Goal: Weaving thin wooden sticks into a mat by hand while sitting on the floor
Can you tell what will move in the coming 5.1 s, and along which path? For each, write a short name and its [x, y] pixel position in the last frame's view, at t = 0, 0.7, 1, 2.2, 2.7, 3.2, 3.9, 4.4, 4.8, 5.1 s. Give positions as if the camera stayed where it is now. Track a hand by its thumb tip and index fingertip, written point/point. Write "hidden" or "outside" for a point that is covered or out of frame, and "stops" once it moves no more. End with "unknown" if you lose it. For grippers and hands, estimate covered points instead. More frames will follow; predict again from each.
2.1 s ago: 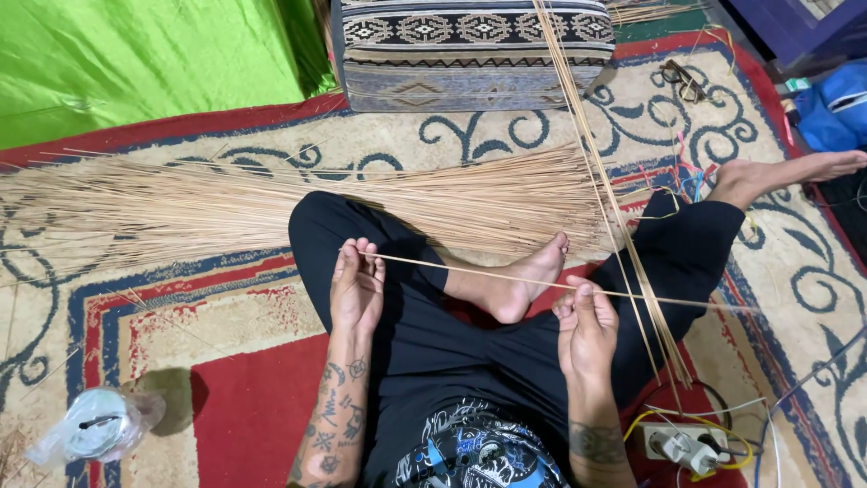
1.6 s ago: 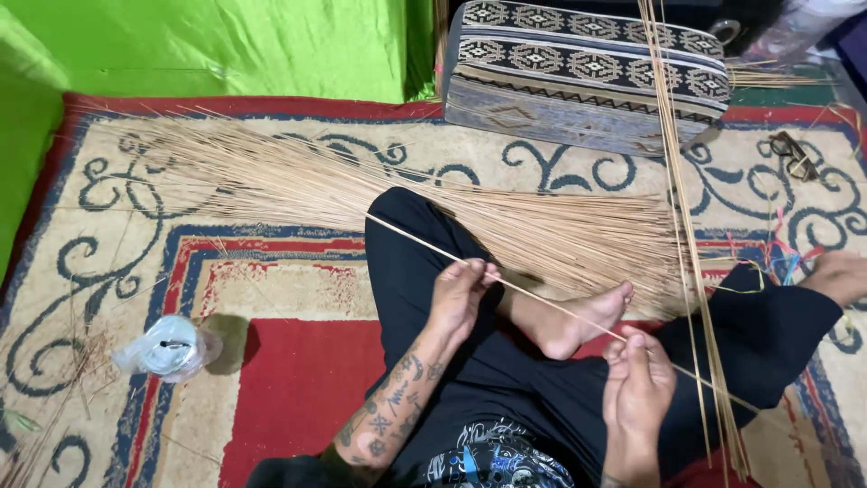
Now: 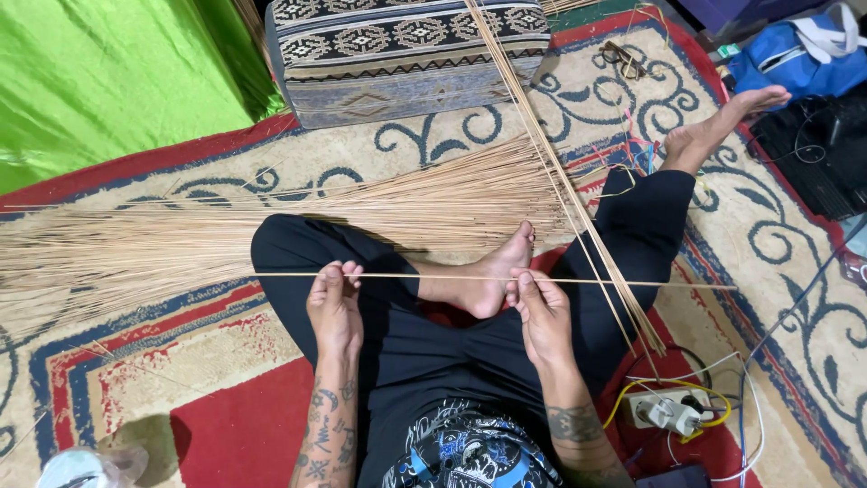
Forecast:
thin wooden stick: [493, 279] [547, 300] [631, 294] [550, 176] [552, 182] hidden hidden hidden hidden hidden
thin wooden stick: hidden hidden hidden hidden hidden hidden [277, 252] [298, 227] [462, 266] [502, 265]
left hand: [333, 268]/[338, 263] [408, 276]/[424, 268] [361, 271]/[359, 258] [402, 247]/[403, 228] [390, 234]/[396, 226] [382, 223]/[387, 218] [364, 241]/[372, 232] [381, 244]/[392, 231] [494, 300]/[501, 278] [420, 256]/[411, 239]
right hand: [523, 275]/[514, 267] [494, 294]/[488, 286] [517, 284]/[508, 281] [600, 282]/[601, 271] [602, 287]/[605, 278] [598, 285]/[610, 274] [524, 282]/[525, 273] [498, 288]/[496, 276] [534, 291]/[517, 275] [571, 281]/[541, 277]

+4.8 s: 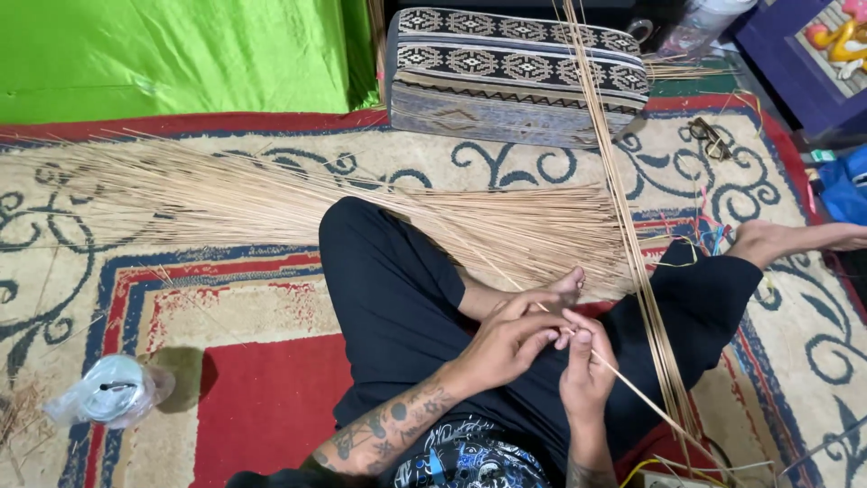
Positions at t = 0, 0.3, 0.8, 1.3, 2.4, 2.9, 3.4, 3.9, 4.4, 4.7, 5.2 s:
thin wooden stick: [522, 290] [557, 300] [598, 327] [599, 330] [594, 316] [547, 304] [563, 290] [566, 334] [538, 305] [478, 295] [326, 227]
left hand: [549, 330]/[561, 311] [480, 271]/[473, 253] [466, 261]/[467, 268] [423, 252]/[421, 242] [349, 234]/[351, 230] [345, 232]/[347, 224] [347, 239]/[342, 225] [469, 292]/[482, 291] [395, 253]/[401, 245] [444, 276]/[453, 271] [409, 256]/[412, 262]
right hand: [586, 333]/[571, 313] [624, 334]/[592, 322] [644, 325]/[617, 328] [623, 327]/[601, 329] [703, 345]/[691, 339] [701, 343]/[685, 338] [677, 335]/[666, 326] [552, 328]/[536, 316] [597, 322]/[590, 309] [548, 325]/[545, 308] [533, 336]/[532, 325]

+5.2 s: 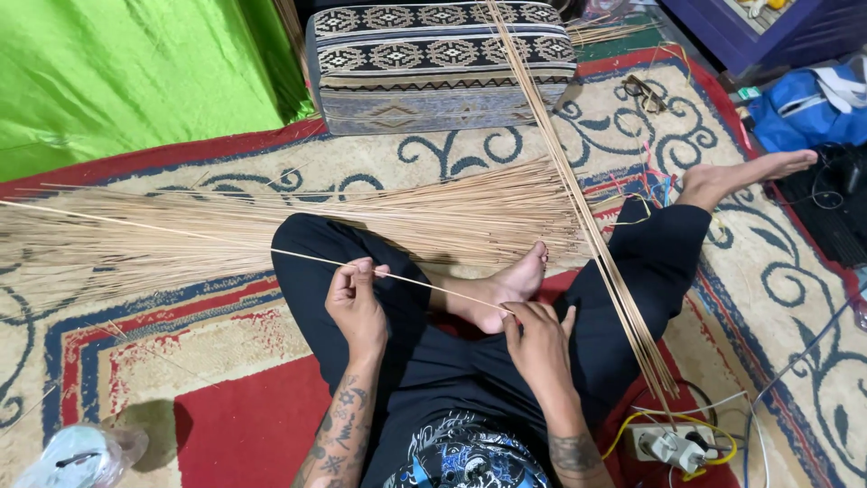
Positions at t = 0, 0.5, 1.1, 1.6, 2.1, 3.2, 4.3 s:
thin wooden stick: [271, 249] [470, 151] [591, 306] [661, 294] [640, 253] [557, 193] hidden
left hand: [362, 263]/[366, 269] [477, 319]/[476, 297] [421, 294]/[423, 292] [452, 314]/[450, 303] [457, 315]/[457, 298] [433, 297]/[436, 289] [412, 229]/[413, 226]
right hand: [502, 318]/[500, 308] [498, 312]/[494, 303] [535, 299]/[532, 293] [524, 297]/[516, 289] [540, 294]/[532, 289] [597, 305]/[595, 295] [473, 320]/[472, 309]

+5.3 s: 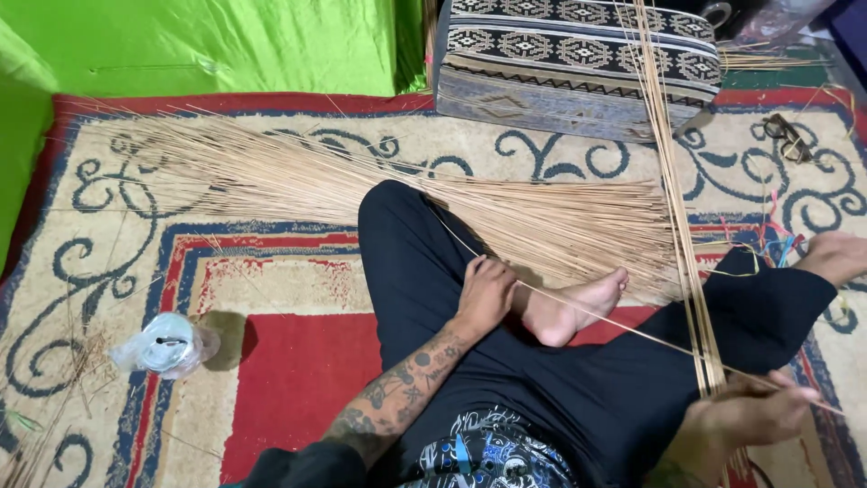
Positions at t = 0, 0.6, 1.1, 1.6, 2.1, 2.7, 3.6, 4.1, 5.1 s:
thin wooden stick: [623, 327] [618, 336] [666, 339] [683, 347] [677, 341] [625, 315] [602, 336] [569, 293] [371, 224]
left hand: [517, 283]/[515, 282] [518, 287]/[514, 286] [526, 289]/[522, 288] [502, 273]/[499, 272] [479, 251]/[474, 237] [426, 231]/[426, 222] [507, 280]/[514, 268] [410, 234]/[412, 224] [516, 288]/[524, 279]
right hand: [817, 397]/[771, 378] [595, 313]/[576, 311] [623, 320]/[616, 314] [679, 342]/[667, 336] [770, 372]/[731, 376] [772, 366]/[740, 364] [581, 314]/[564, 304] [694, 334]/[677, 321] [583, 317]/[575, 320]

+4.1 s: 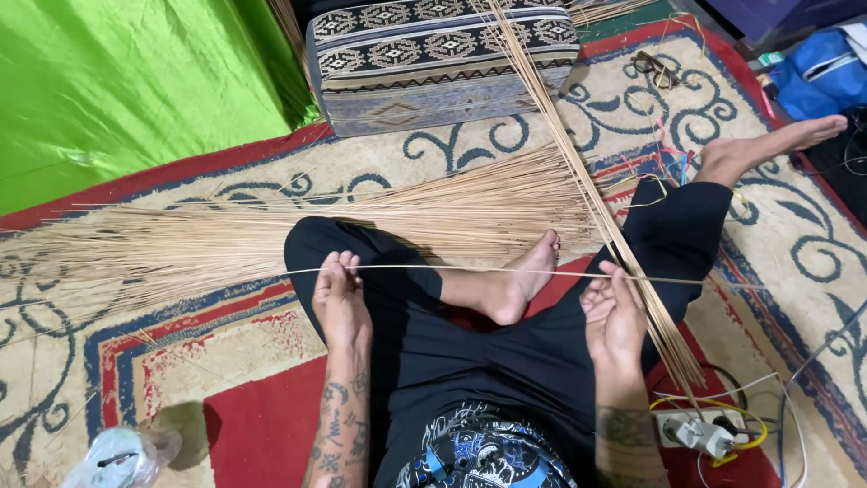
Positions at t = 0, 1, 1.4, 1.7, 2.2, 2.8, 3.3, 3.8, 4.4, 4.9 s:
thin wooden stick: [501, 270] [293, 266] [233, 194] [408, 135] [647, 257] [600, 284] [519, 282] [557, 291] [496, 284] [582, 283]
left hand: [337, 263]/[336, 253] [450, 282]/[455, 271] [446, 286]/[443, 293] [467, 294]/[466, 283] [481, 311]/[489, 305] [407, 277]/[419, 286] [274, 276]/[288, 268] [330, 274]/[337, 267] [349, 279]/[362, 272] [344, 279]/[353, 273]
right hand: [619, 270]/[603, 263] [525, 287]/[519, 292] [500, 298]/[501, 279] [483, 318]/[475, 309] [505, 298]/[506, 293] [539, 286]/[535, 276] [704, 274]/[697, 270] [538, 288]/[534, 284] [560, 278]/[546, 274] [609, 278]/[583, 278]

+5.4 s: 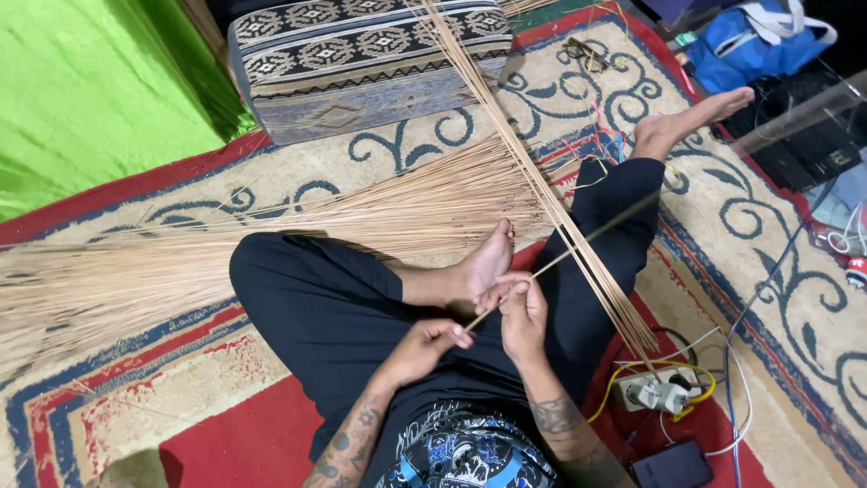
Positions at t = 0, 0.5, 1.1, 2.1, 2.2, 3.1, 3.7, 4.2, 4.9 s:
thin wooden stick: [637, 207] [559, 161] hidden hidden hidden hidden hidden hidden hidden
thin wooden stick: hidden hidden hidden hidden hidden [255, 286] [226, 303] [515, 272] [529, 316]
left hand: [463, 329]/[472, 339] [432, 273]/[425, 260] [400, 246]/[399, 240] [400, 236]/[402, 230] [396, 234]/[397, 231] [326, 256]/[334, 253] [303, 257]/[316, 250] [453, 293]/[464, 273] [449, 304]/[447, 285]
right hand: [526, 285]/[498, 279] [625, 276]/[628, 261] [593, 283]/[601, 272] [602, 276]/[611, 269] [605, 273]/[614, 264] [486, 306]/[481, 295] [484, 308]/[480, 298] [537, 274]/[530, 276] [496, 295]/[481, 296]

